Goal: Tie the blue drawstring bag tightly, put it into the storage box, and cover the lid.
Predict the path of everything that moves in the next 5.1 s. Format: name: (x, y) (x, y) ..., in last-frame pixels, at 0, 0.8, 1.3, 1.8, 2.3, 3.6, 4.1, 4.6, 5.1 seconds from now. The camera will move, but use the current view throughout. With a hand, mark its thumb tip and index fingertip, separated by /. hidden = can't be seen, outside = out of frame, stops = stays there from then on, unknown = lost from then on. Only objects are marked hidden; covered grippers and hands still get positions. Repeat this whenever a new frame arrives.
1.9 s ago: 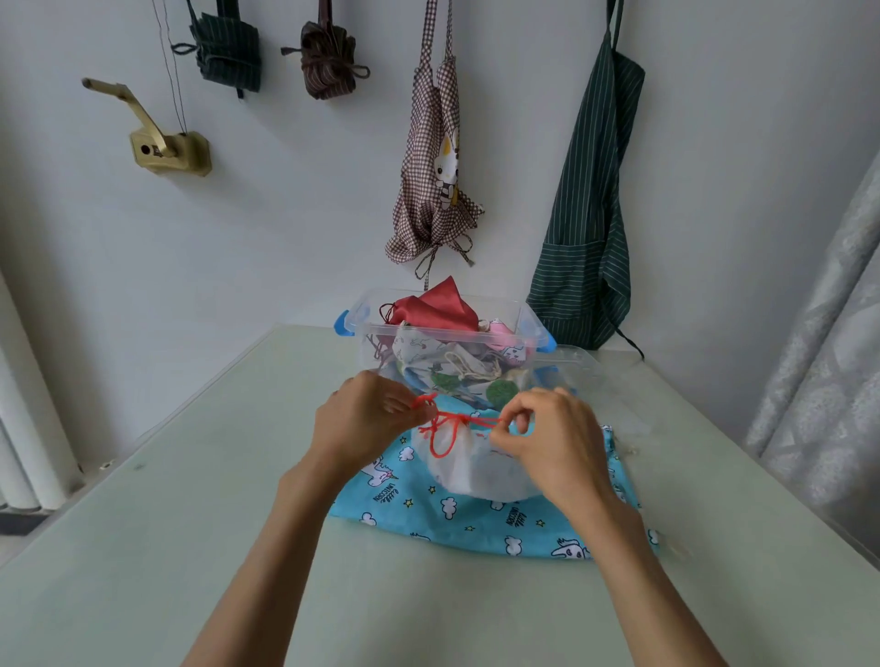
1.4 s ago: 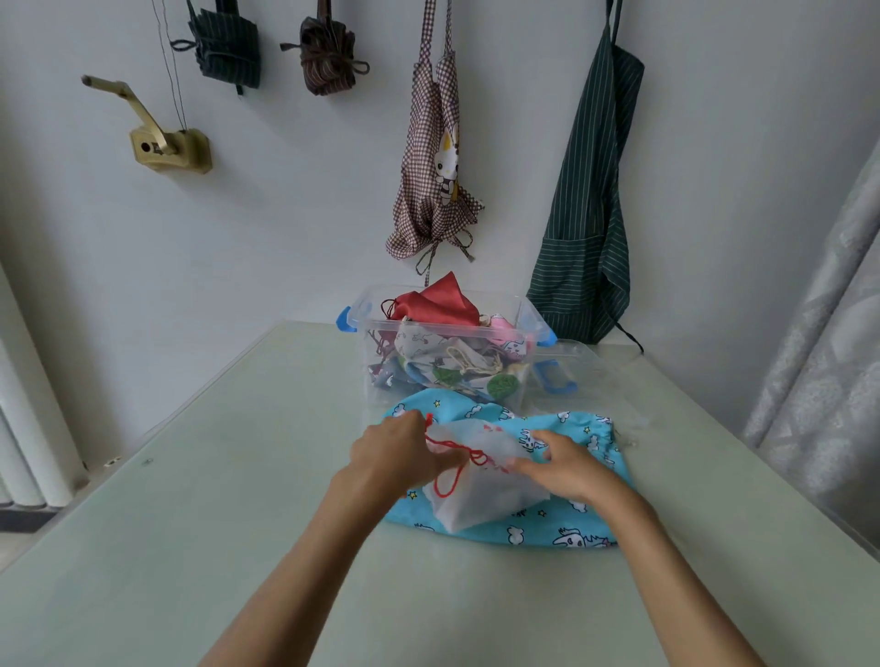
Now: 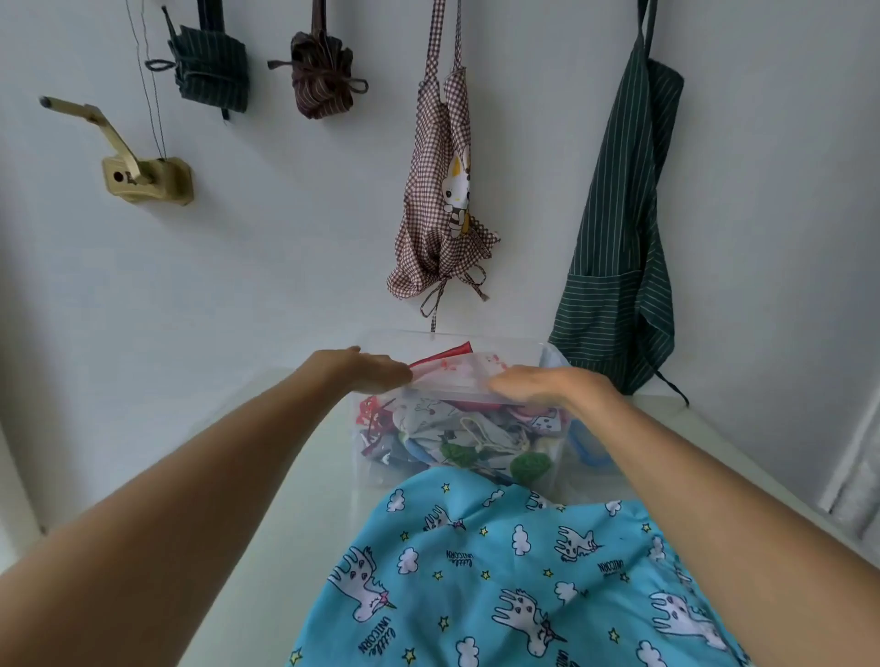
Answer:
blue unicorn drawstring bag: (509, 584) (524, 599) (442, 653) (448, 658) (430, 658) outside outside outside outside
left hand: (403, 373)/(390, 373) (520, 649)/(504, 569) (346, 630)/(398, 568) outside/(417, 625) outside outside outside outside (485, 535)/(518, 536)
right hand: (481, 379)/(485, 413) (643, 609)/(644, 548) outside outside outside outside outside outside outside/(464, 660)

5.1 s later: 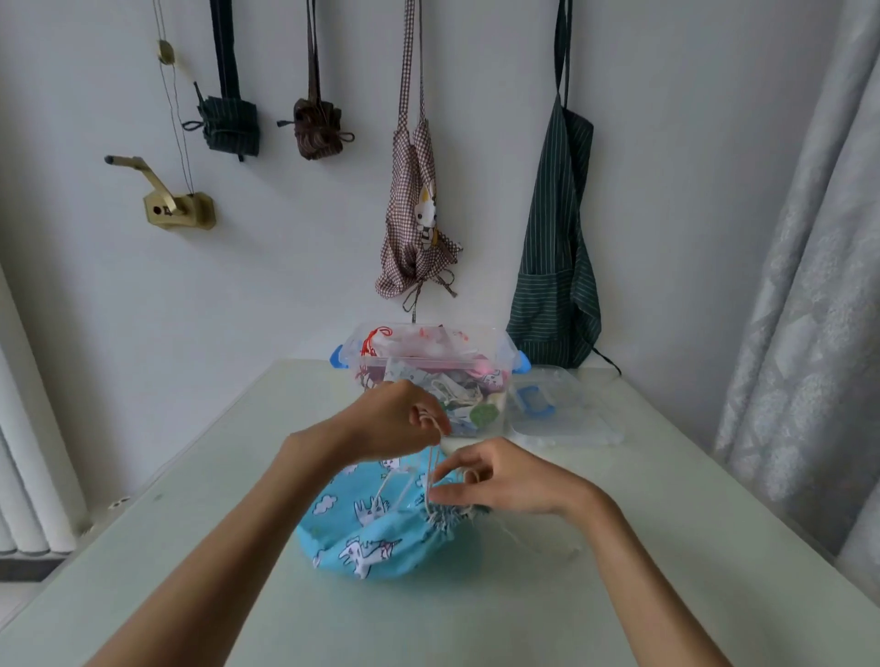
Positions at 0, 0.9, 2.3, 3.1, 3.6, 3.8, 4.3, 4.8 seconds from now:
blue unicorn drawstring bag: (382, 513) (403, 489) (397, 515) (392, 489) stops
left hand: (435, 427)/(455, 428) (461, 437)/(462, 447) (516, 506)/(522, 536) (472, 444)/(475, 450) (460, 446)/(464, 441) (463, 439)/(463, 427) (473, 445)/(476, 435) (461, 429)/(469, 445)
right hand: (424, 494)/(424, 485) (486, 427)/(480, 435) (482, 438)/(472, 422) (480, 474)/(474, 471) (457, 458)/(461, 458) (465, 440)/(460, 452) (467, 452)/(461, 455) (512, 424)/(511, 428)

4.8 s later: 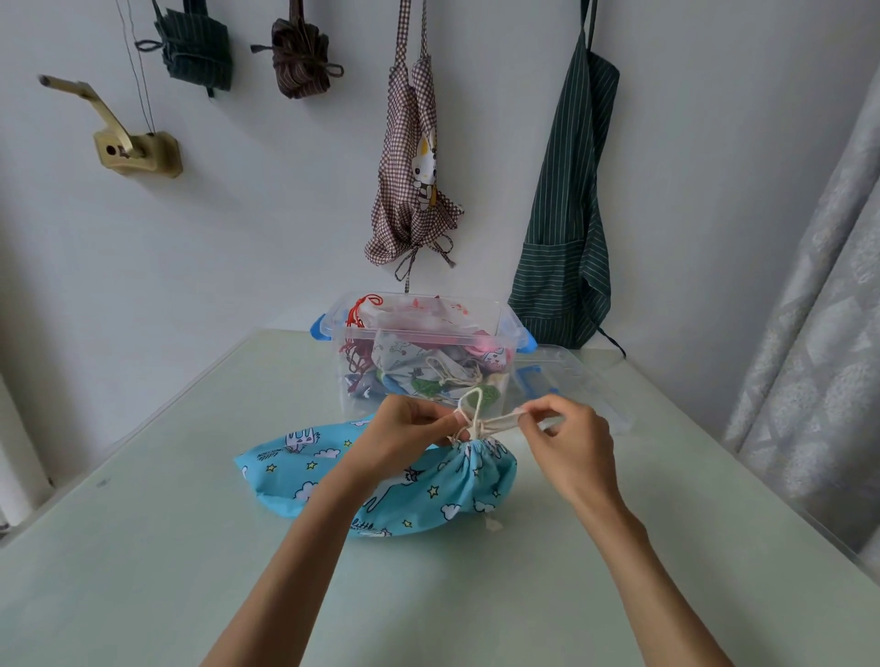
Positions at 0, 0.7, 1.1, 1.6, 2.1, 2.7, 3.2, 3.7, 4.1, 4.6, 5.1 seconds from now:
blue unicorn drawstring bag: (382, 485) (377, 483) (383, 487) (383, 472) (393, 467) (390, 503) (385, 495) (381, 481) stops
left hand: (461, 415)/(470, 433) (459, 399)/(467, 419) (464, 404)/(477, 418) (436, 380)/(448, 389) (420, 360)/(441, 361) (513, 477)/(495, 514) (483, 419)/(485, 459) (446, 405)/(450, 410) (458, 434)/(458, 422) (454, 426)/(456, 407) (466, 413)/(460, 405)
right hand: (520, 411)/(518, 415) (576, 491)/(564, 434) (471, 440)/(469, 448) (490, 408)/(493, 434) (480, 418)/(491, 448) (531, 384)/(545, 427) (483, 455)/(476, 451) (488, 405)/(490, 439) (451, 426)/(436, 411) (448, 432)/(454, 438) (456, 419)/(440, 413)

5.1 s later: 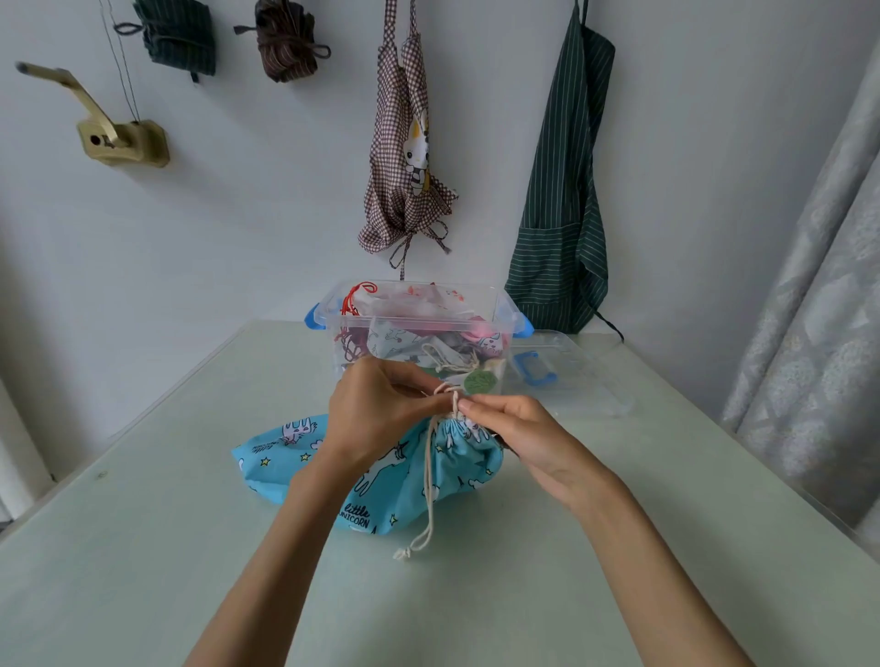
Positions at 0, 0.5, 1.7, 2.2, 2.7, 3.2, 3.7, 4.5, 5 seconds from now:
blue unicorn drawstring bag: (374, 473) (379, 444) (368, 474) (332, 470) (338, 463) (380, 207) (421, 274) (411, 291) (414, 293)
left hand: (461, 398)/(455, 390) (431, 371)/(432, 366) (406, 389)/(408, 392) (273, 420)/(260, 430) (318, 476)/(293, 445) (340, 216)/(347, 209) (408, 249)/(414, 259) (409, 273)/(407, 272) (538, 394)/(532, 407)
right hand: (451, 404)/(436, 399) (495, 375)/(499, 379) (461, 423)/(460, 425) (397, 476)/(388, 422) (368, 465)/(388, 397) (456, 227)/(445, 202) (438, 292)/(431, 268) (430, 294)/(426, 281) (596, 410)/(567, 393)

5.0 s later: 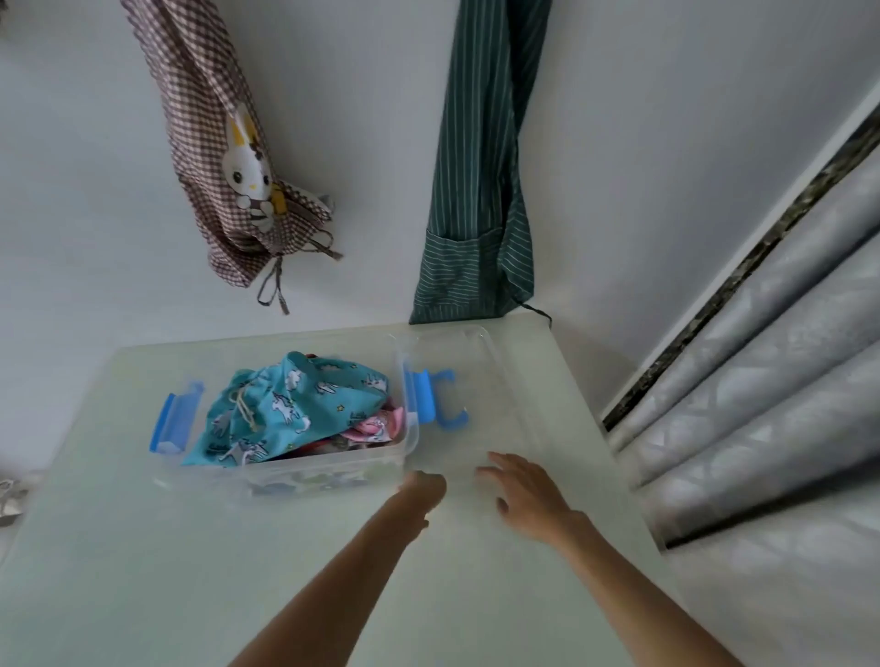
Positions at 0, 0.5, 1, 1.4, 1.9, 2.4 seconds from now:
clear lid with blue handle: (461, 402) (489, 403) (488, 254) (309, 368) (323, 393) (317, 396)
left hand: (440, 487)/(436, 488) (475, 439)/(483, 465) (375, 314)/(316, 323) (165, 375)/(143, 359) (193, 402)/(176, 389) (188, 408)/(174, 412)
right hand: (499, 490)/(475, 458) (547, 465)/(543, 456) (616, 217)/(628, 201) (390, 353)/(415, 336) (400, 374)/(417, 358) (395, 378)/(406, 404)

